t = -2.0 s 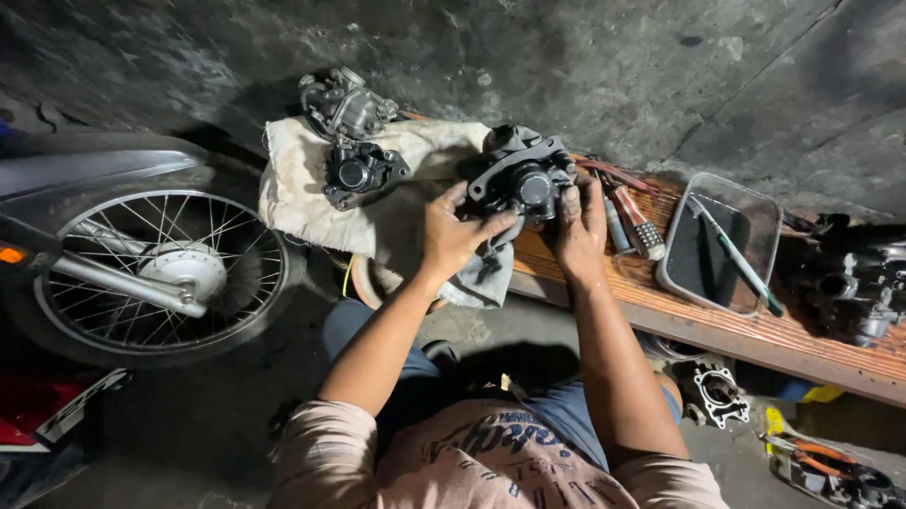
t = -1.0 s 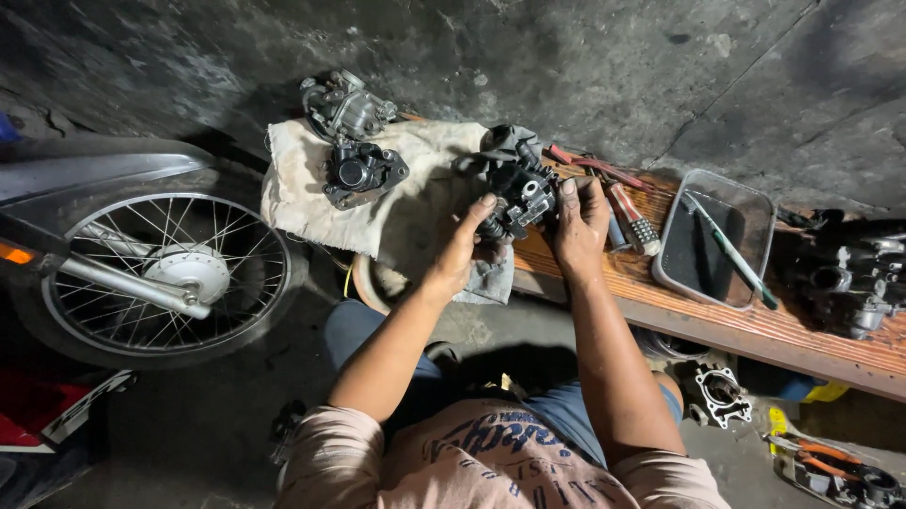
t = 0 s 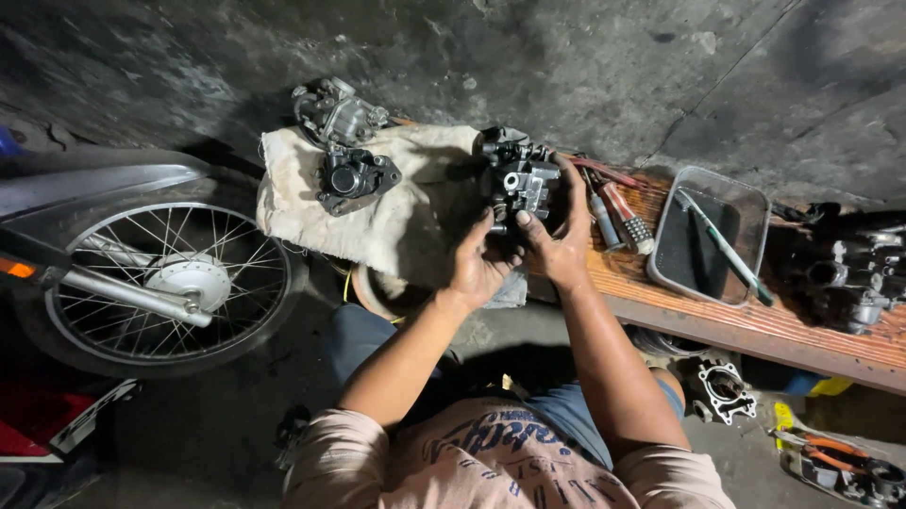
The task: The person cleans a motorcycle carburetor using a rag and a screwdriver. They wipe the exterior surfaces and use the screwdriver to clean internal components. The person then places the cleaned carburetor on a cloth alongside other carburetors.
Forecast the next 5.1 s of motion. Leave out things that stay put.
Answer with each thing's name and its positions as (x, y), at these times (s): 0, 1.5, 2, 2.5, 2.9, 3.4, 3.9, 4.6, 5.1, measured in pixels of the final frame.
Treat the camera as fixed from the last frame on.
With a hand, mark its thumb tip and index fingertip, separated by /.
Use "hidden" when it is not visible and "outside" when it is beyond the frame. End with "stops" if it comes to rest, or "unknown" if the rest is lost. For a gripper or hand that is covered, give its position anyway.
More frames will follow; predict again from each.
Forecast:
black metal carburetor-like part (brake caliper): (518, 195) (506, 197) (506, 198) (506, 198) (506, 198) (497, 195) (496, 192) (495, 193) (486, 203)
left hand: (489, 206)/(511, 221) (525, 236)/(477, 212) (528, 236)/(480, 213) (527, 237)/(480, 215) (527, 237)/(482, 215) (503, 230)/(496, 232) (470, 216)/(492, 223) (466, 220)/(489, 226) (450, 195)/(474, 226)
right hand: (525, 214)/(564, 152) (534, 206)/(547, 159) (528, 206)/(541, 160) (529, 204)/(543, 158) (529, 205)/(543, 159) (524, 210)/(550, 159) (528, 213)/(554, 173) (523, 217)/(550, 181) (520, 214)/(545, 179)

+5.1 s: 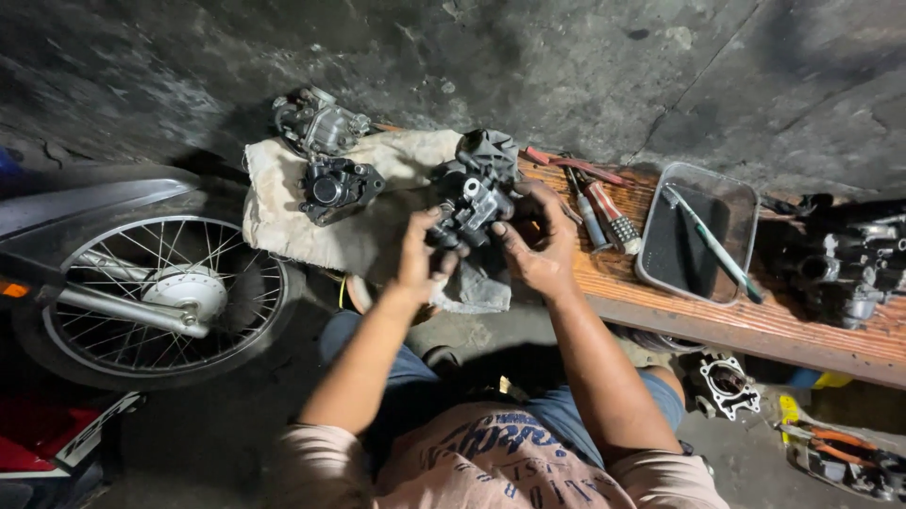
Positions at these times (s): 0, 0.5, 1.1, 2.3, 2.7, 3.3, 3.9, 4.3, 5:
black metal carburetor-like part (brake caliper): (469, 209) (443, 220) (444, 222) (447, 223) (447, 223) (442, 223) (443, 229) (447, 234) (453, 233)
left hand: (431, 202)/(458, 232) (426, 183)/(406, 228) (466, 185)/(416, 186) (472, 188)/(434, 186) (472, 190)/(434, 190) (474, 190)/(434, 200) (462, 199)/(434, 205) (471, 205)/(436, 204) (483, 198)/(428, 200)
right hand: (500, 220)/(523, 184) (466, 251)/(488, 207) (472, 255)/(484, 232) (472, 253)/(486, 251) (477, 251)/(485, 249) (614, 193)/(609, 204) (601, 196)/(596, 197) (599, 219)/(599, 232) (612, 252)/(605, 248)

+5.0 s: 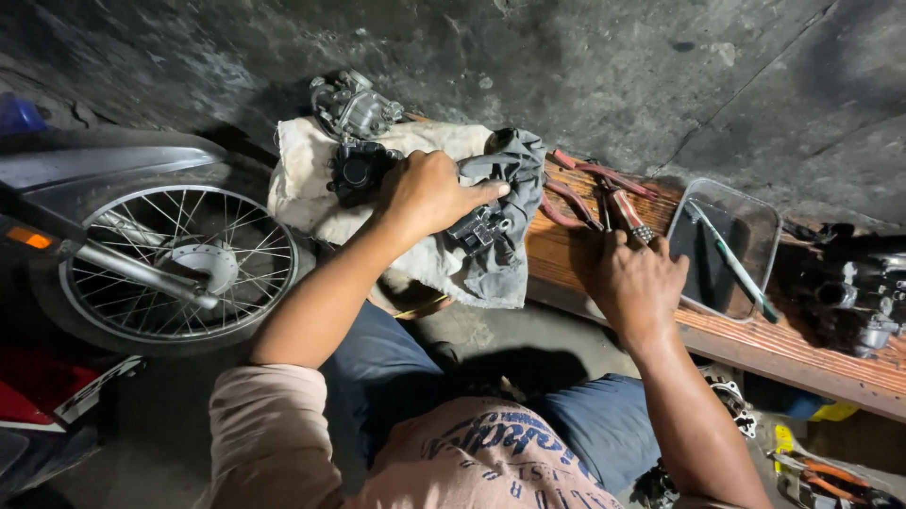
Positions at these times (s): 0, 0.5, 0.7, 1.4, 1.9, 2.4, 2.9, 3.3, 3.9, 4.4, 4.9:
gray-handled screwdriver: (609, 232) (648, 231) (620, 229) (573, 265) (558, 262) (572, 246) (585, 236) (604, 234) (527, 268) (586, 271) (554, 266)
right hand: (624, 261)/(617, 256) (632, 221)/(676, 210) (607, 231)/(631, 204) (544, 253)/(560, 245) (528, 247)/(541, 239) (533, 235)/(540, 236) (550, 221)/(555, 233) (579, 216)/(580, 223) (529, 261)/(530, 258) (554, 256)/(562, 259) (524, 251)/(535, 243)

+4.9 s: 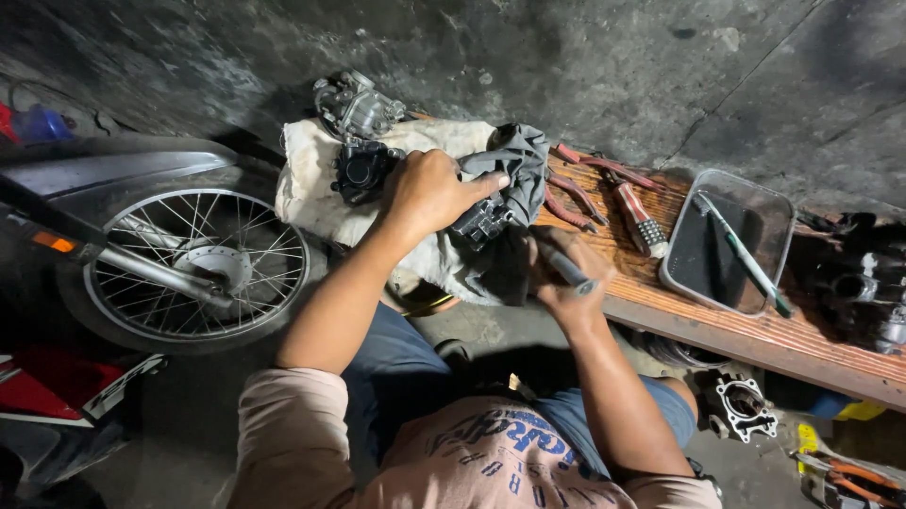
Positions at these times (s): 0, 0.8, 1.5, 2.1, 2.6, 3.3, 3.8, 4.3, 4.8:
black metal carburetor-like part (brake caliper): (476, 219) (475, 221) (479, 198) (485, 193) (496, 179) (507, 174) (512, 180) (543, 185) (530, 180)
gray-handled screwdriver: (555, 259) (623, 222) (564, 184) (545, 183) (545, 183) (545, 183) hidden hidden hidden
left hand: (508, 182)/(456, 179) (503, 185)/(456, 193) (511, 156)/(463, 156) (495, 136)/(457, 191) (493, 193)/(472, 171) (504, 206)/(470, 159) (516, 208)/(492, 185) (547, 219)/(530, 161) (561, 217)/(523, 145)
right hand: (527, 245)/(538, 237) (600, 192)/(615, 191) (556, 233)/(572, 188) (478, 240)/(517, 173) (523, 200)/(553, 159) (527, 196)/(547, 163) (526, 198)/(547, 164) (569, 199)/(562, 163) (556, 190)/(545, 174)

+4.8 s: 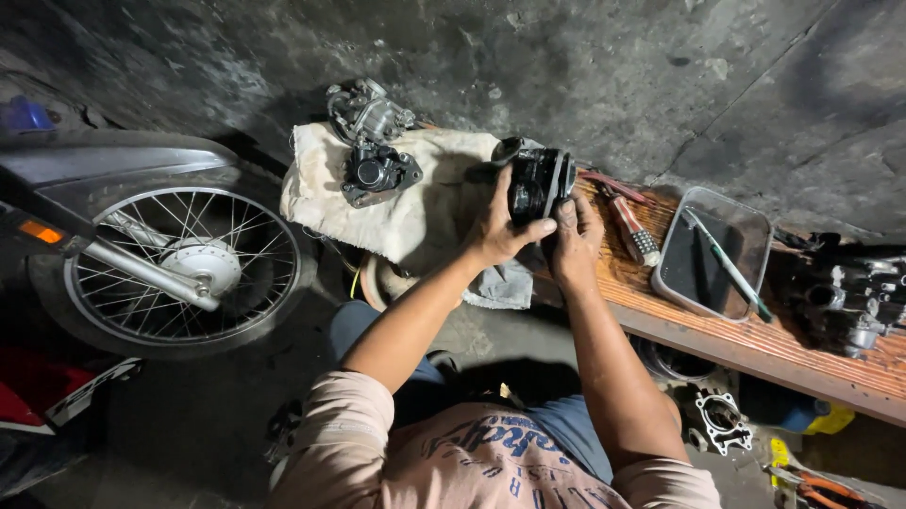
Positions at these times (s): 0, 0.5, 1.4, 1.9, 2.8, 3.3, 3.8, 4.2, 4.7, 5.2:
black metal carburetor-like part (brake caliper): (539, 188) (532, 186) (517, 171) (525, 189) (526, 204) (525, 201) (527, 202) (523, 205) (515, 206) (496, 193)
left hand: (569, 223)/(533, 155) (560, 220)/(537, 167) (540, 178)/(520, 158) (550, 190)/(529, 183) (554, 186)/(537, 187) (558, 199)/(534, 191) (562, 200)/(538, 186) (550, 202)/(533, 190) (517, 209)/(510, 208) (497, 194)/(497, 197)
right hand: (564, 197)/(553, 183) (550, 206)/(553, 183) (533, 219)/(573, 167) (517, 245)/(554, 146) (520, 255)/(552, 168) (520, 248)/(550, 173) (527, 249)/(558, 176) (522, 254)/(549, 176) (513, 248)/(534, 176) (605, 200)/(617, 183)

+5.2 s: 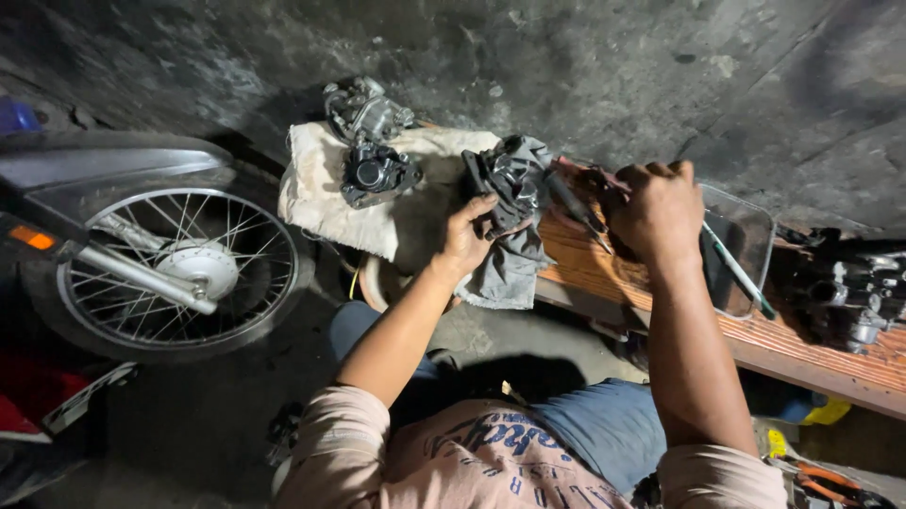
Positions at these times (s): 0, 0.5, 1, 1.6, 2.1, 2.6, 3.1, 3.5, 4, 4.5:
gray-handled screwdriver: (578, 209) (568, 203) (656, 191) (543, 218) (534, 220) (521, 228) (516, 222) (514, 228) stops
left hand: (499, 194)/(499, 197) (514, 198)/(507, 189) (507, 196)/(490, 172) (519, 194)/(494, 177) (512, 191)/(483, 174) (512, 187)/(489, 177) (514, 186)/(496, 177) (512, 191)/(493, 183) stops
right hand: (607, 199)/(619, 180) (558, 210)/(574, 186) (663, 190)/(726, 172) (549, 229)/(563, 212) (541, 269)/(531, 221) (525, 264)/(518, 212) stops

